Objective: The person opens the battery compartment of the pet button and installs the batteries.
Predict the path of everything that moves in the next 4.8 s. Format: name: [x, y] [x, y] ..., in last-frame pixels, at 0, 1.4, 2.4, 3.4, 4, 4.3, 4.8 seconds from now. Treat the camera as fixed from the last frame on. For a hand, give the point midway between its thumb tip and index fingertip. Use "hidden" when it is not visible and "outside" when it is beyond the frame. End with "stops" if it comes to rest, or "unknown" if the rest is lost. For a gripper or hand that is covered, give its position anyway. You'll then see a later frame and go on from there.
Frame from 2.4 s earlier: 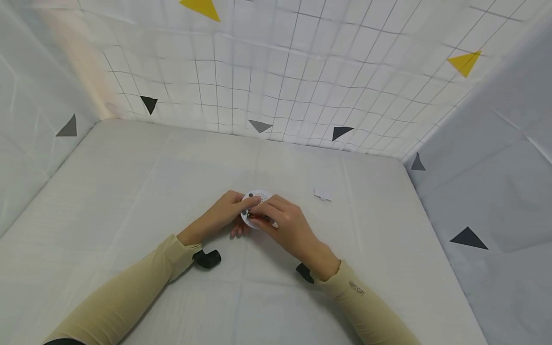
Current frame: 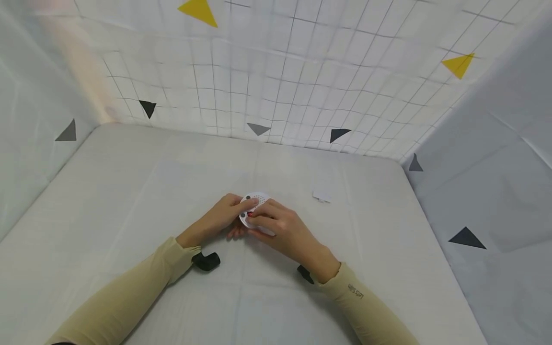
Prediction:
right hand: [254, 228] [272, 205] [293, 191] [311, 189] [314, 199] [319, 198] [323, 196]

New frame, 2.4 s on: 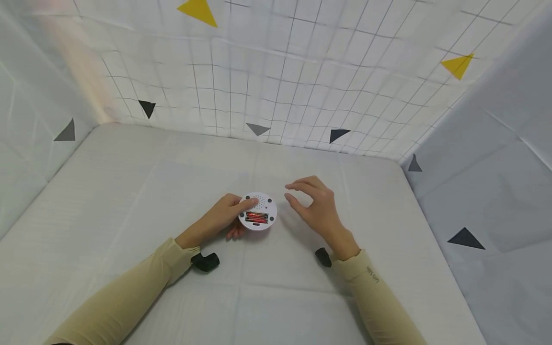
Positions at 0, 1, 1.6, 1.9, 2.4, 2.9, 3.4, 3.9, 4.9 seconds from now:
white battery cover: [319, 196] [319, 196] [319, 196] [319, 197] [322, 195] [319, 193] [313, 194] [301, 195] [278, 205]
right hand: [293, 192] [310, 189] [314, 199] [318, 198] [323, 196] [319, 192] [310, 190] [300, 191] [277, 204]

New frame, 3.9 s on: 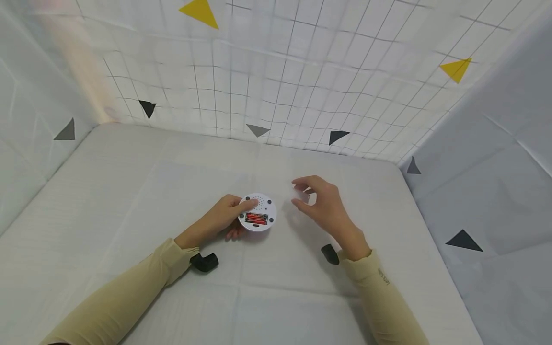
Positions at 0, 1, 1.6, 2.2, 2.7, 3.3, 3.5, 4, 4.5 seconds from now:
white battery cover: [301, 196] [279, 205] [268, 213] [261, 218] [258, 220] stops
right hand: [299, 192] [277, 204] [266, 212] [259, 220] [256, 224] [264, 218] stops

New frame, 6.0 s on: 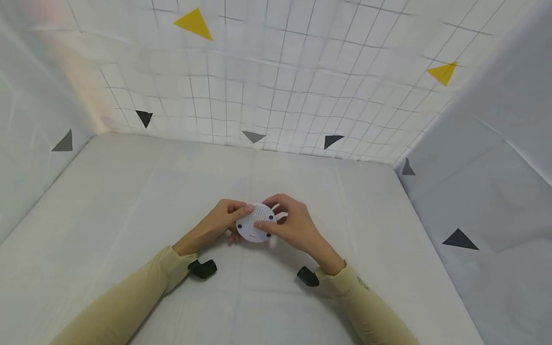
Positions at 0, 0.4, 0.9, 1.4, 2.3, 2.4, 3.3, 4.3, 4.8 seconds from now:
pink and white pet button: [256, 222] [257, 216] [258, 213] [256, 211] [257, 209] [258, 210] [258, 212] [256, 217] [257, 221]

